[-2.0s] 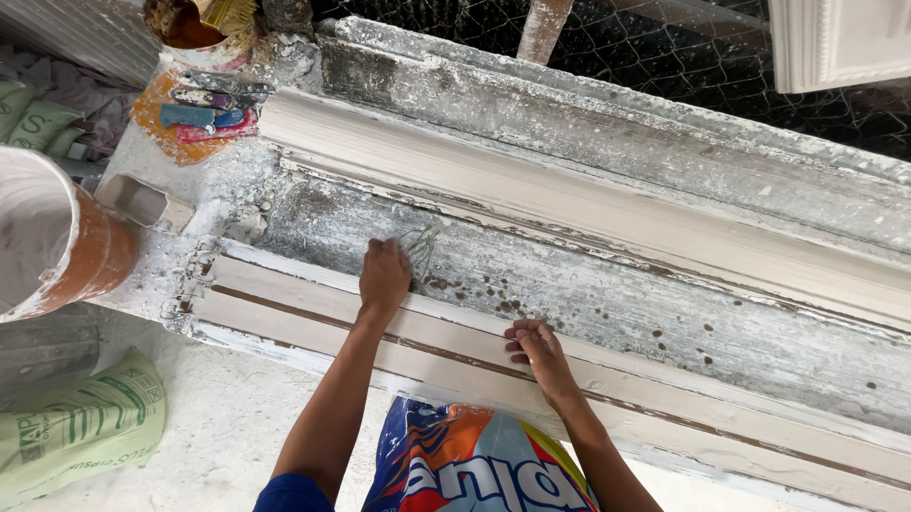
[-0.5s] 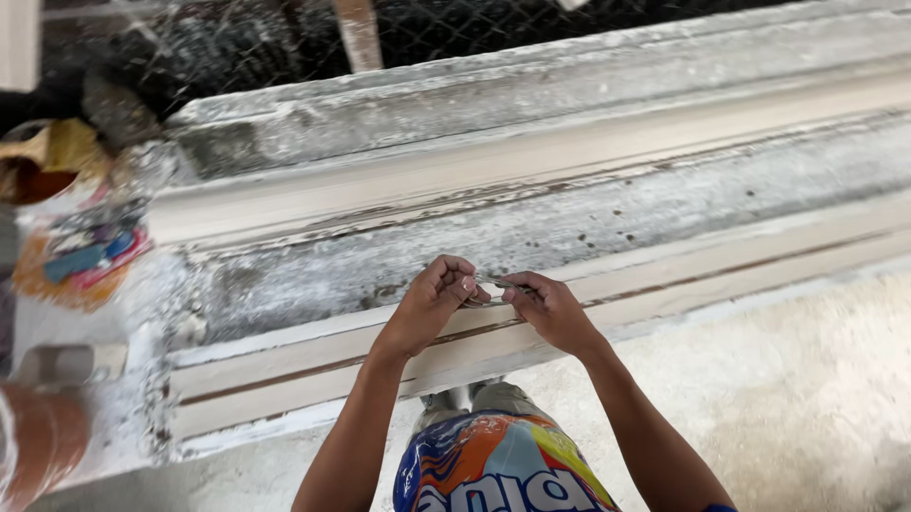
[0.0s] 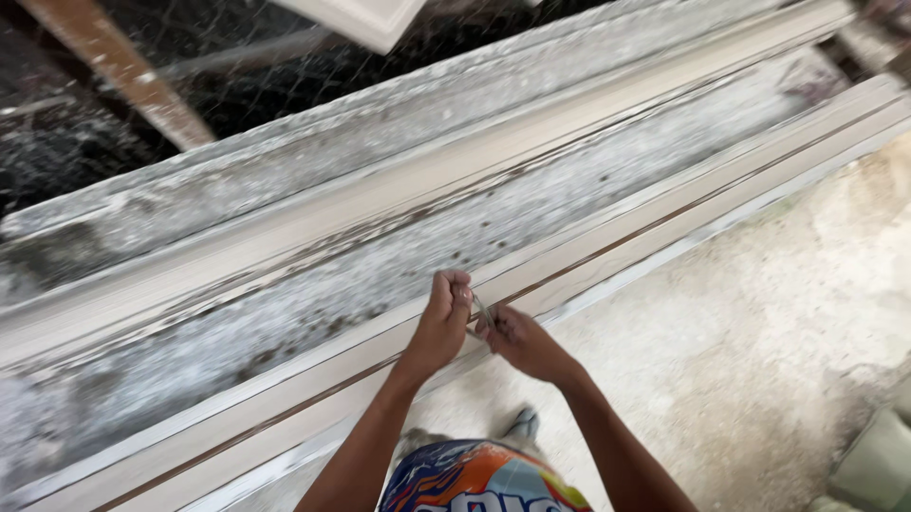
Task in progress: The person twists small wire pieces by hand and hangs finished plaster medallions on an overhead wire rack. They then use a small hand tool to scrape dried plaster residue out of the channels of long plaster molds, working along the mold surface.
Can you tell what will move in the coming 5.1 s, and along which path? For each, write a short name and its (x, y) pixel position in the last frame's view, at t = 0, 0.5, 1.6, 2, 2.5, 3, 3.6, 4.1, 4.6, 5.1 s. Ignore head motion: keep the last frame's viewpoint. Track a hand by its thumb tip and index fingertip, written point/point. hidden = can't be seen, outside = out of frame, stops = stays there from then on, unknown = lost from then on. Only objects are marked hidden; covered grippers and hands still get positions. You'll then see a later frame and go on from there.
small bundle of wire pieces: (481, 309) (641, 278) outside hidden hidden hidden hidden hidden hidden hidden
maroon plaster-stained scraper sheet: (813, 82) (813, 82) (813, 82) (813, 82) (813, 82) (813, 82) (813, 82) (798, 89) (771, 97) (657, 315)
left hand: (467, 289)/(470, 283) (637, 250)/(630, 242) outside (581, 226)/(575, 204) (589, 274)/(578, 250) (674, 222)/(639, 207) (682, 222)/(647, 209) (711, 230)/(685, 226) (744, 215)/(716, 218) (675, 340)/(656, 334)
right hand: (481, 331)/(476, 331) (633, 288)/(631, 300) outside (600, 222)/(603, 202) (652, 271)/(646, 248) (787, 281)/(778, 270) (827, 137)/(820, 132) (782, 99)/(819, 71) (772, 96)/(745, 99) (670, 283)/(643, 294)

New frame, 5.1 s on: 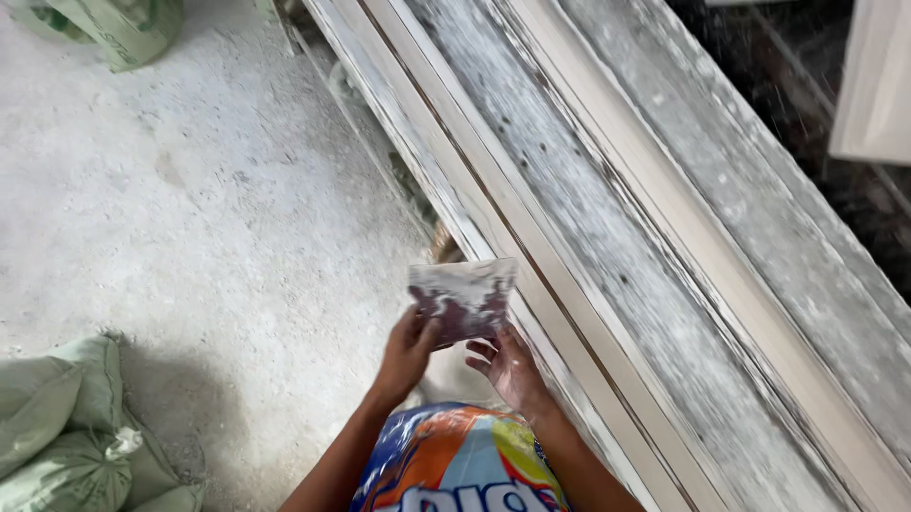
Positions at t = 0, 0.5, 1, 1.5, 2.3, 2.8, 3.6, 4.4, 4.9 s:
maroon plaster-stained scraper sheet: (463, 299) (319, 170) outside outside outside outside hidden outside outside
left hand: (437, 320)/(443, 308) (315, 178)/(325, 177) (258, 15)/(266, 22) outside outside outside outside outside outside
right hand: (504, 327)/(490, 314) (358, 194)/(364, 184) outside/(277, 1) outside outside outside outside outside outside

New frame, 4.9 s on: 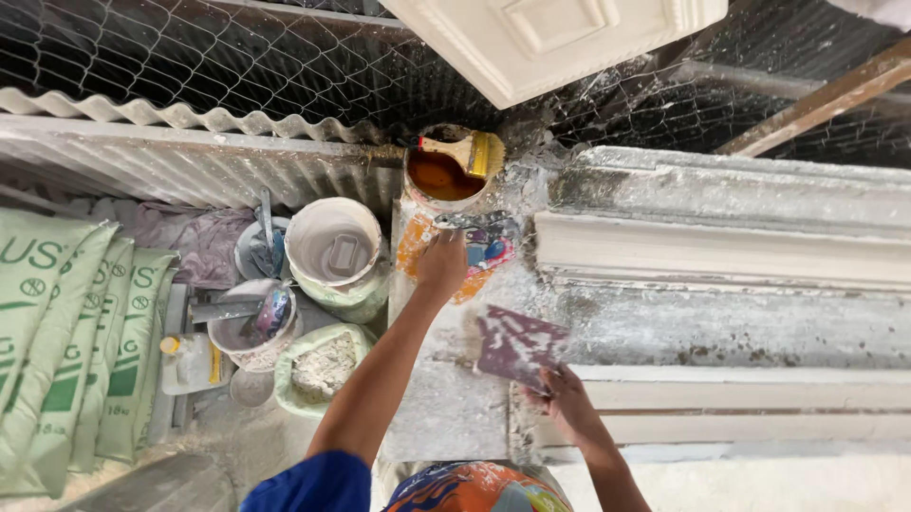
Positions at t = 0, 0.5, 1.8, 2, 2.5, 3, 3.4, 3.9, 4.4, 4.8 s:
maroon plaster-stained scraper sheet: (520, 347) (529, 364) (431, 373) (437, 377) (443, 378) (447, 377) (457, 357) (482, 249) stops
small dark hand scraper tool: (483, 235) hidden (454, 390) (463, 394) (413, 380) (434, 409) (440, 405) (406, 401) (427, 423) (459, 445)
left hand: (460, 246)/(458, 234) (462, 233)/(458, 222) (477, 425)/(461, 406) (477, 419)/(464, 408) (465, 426)/(437, 403) (461, 432)/(432, 408) (453, 455)/(429, 417) (422, 419)/(386, 395) (438, 447)/(433, 428) (473, 482)/(458, 440)
right hand: (546, 368)/(540, 364) (563, 358)/(557, 366) (456, 397)/(454, 404) (461, 404)/(459, 405) (459, 403)/(468, 416) (467, 401)/(469, 409) (494, 364)/(489, 369) (508, 261)/(504, 259) (535, 375)/(521, 364) (538, 429)/(528, 416)

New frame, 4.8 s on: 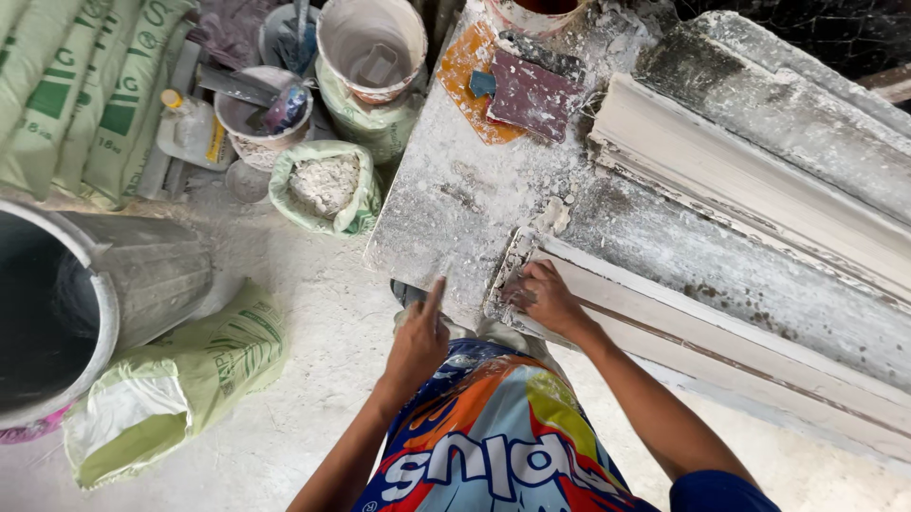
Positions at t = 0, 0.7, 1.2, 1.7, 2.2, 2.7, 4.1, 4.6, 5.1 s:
small dark hand scraper tool: (438, 282) (486, 293) (475, 303) (495, 278) (482, 295) (504, 256) (497, 255) (503, 243) (515, 234)
left hand: (439, 321)/(439, 277) (472, 345)/(496, 299) (470, 338)/(493, 296) (482, 321)/(501, 281) (481, 327)/(495, 283) (493, 302)/(511, 264) (489, 282)/(507, 252) (487, 275)/(511, 249) (475, 250)/(517, 245)
right hand: (517, 304)/(512, 289) (533, 305)/(530, 300) (531, 303)/(530, 297) (534, 302)/(534, 294) (535, 301)/(535, 292) (535, 298)/(535, 288) (534, 298)/(534, 290) (530, 298)/(525, 291) (608, 320)/(614, 309)

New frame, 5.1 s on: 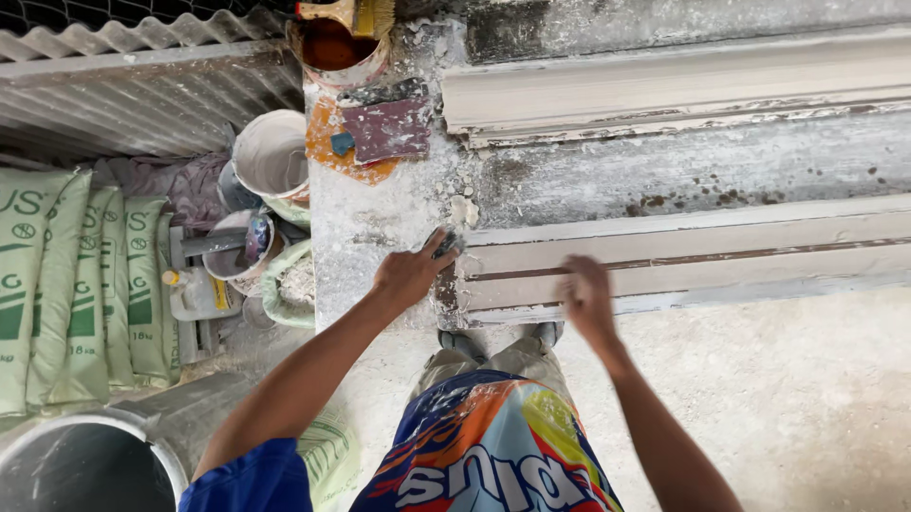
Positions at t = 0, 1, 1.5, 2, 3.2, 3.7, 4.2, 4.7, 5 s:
small dark hand scraper tool: (444, 245) (447, 247) (485, 247) (470, 236) (618, 237) (618, 241) (588, 233) (579, 237) (606, 233)
left hand: (415, 276)/(452, 253) (419, 252)/(463, 260) (451, 257)/(494, 260) (433, 247)/(486, 248) (606, 251)/(625, 251) (587, 255)/(621, 254) (549, 240)/(600, 246) (545, 249)/(597, 248) (570, 245)/(615, 247)
right hand: (564, 278)/(565, 265) (650, 265)/(678, 245) (649, 265)/(676, 245) (648, 264)/(677, 242) (644, 267)/(673, 247) (638, 267)/(678, 250) (755, 251)/(791, 233) stops

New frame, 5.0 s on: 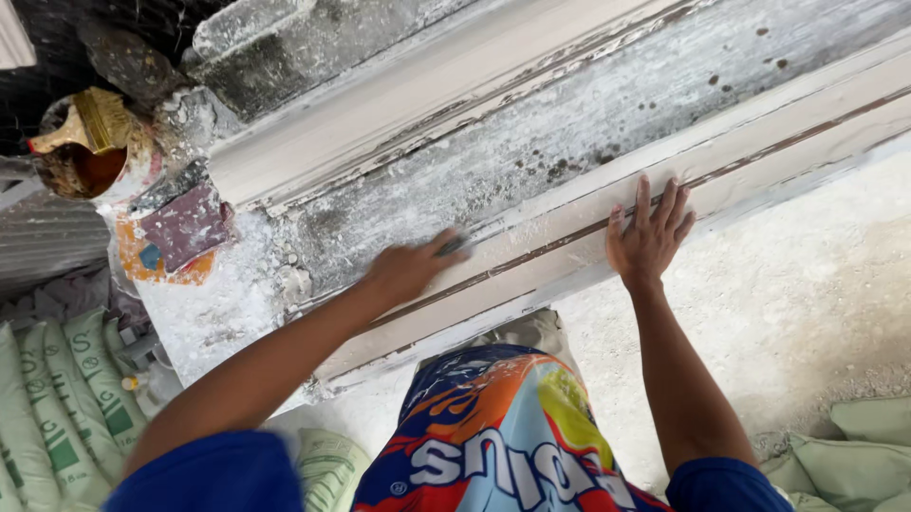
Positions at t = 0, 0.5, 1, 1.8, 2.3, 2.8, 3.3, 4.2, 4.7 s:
small dark hand scraper tool: (454, 245) (495, 218) (568, 197) (433, 258) (538, 204) (657, 147) (673, 140) (563, 193) (668, 149)
left hand: (421, 270)/(466, 256) (463, 242)/(509, 232) (551, 222)/(584, 212) (403, 286)/(451, 262) (498, 230)/(548, 217) (619, 171)/(664, 165) (657, 164)/(684, 160) (532, 211)/(584, 202) (633, 171)/(682, 160)
right hand: (617, 206)/(646, 174) (617, 207)/(645, 174) (615, 205)/(648, 174) (615, 209)/(648, 180) (634, 219)/(659, 191) (786, 137)/(818, 111) (781, 141)/(814, 114) (784, 140)/(819, 108) (794, 139)/(833, 113)

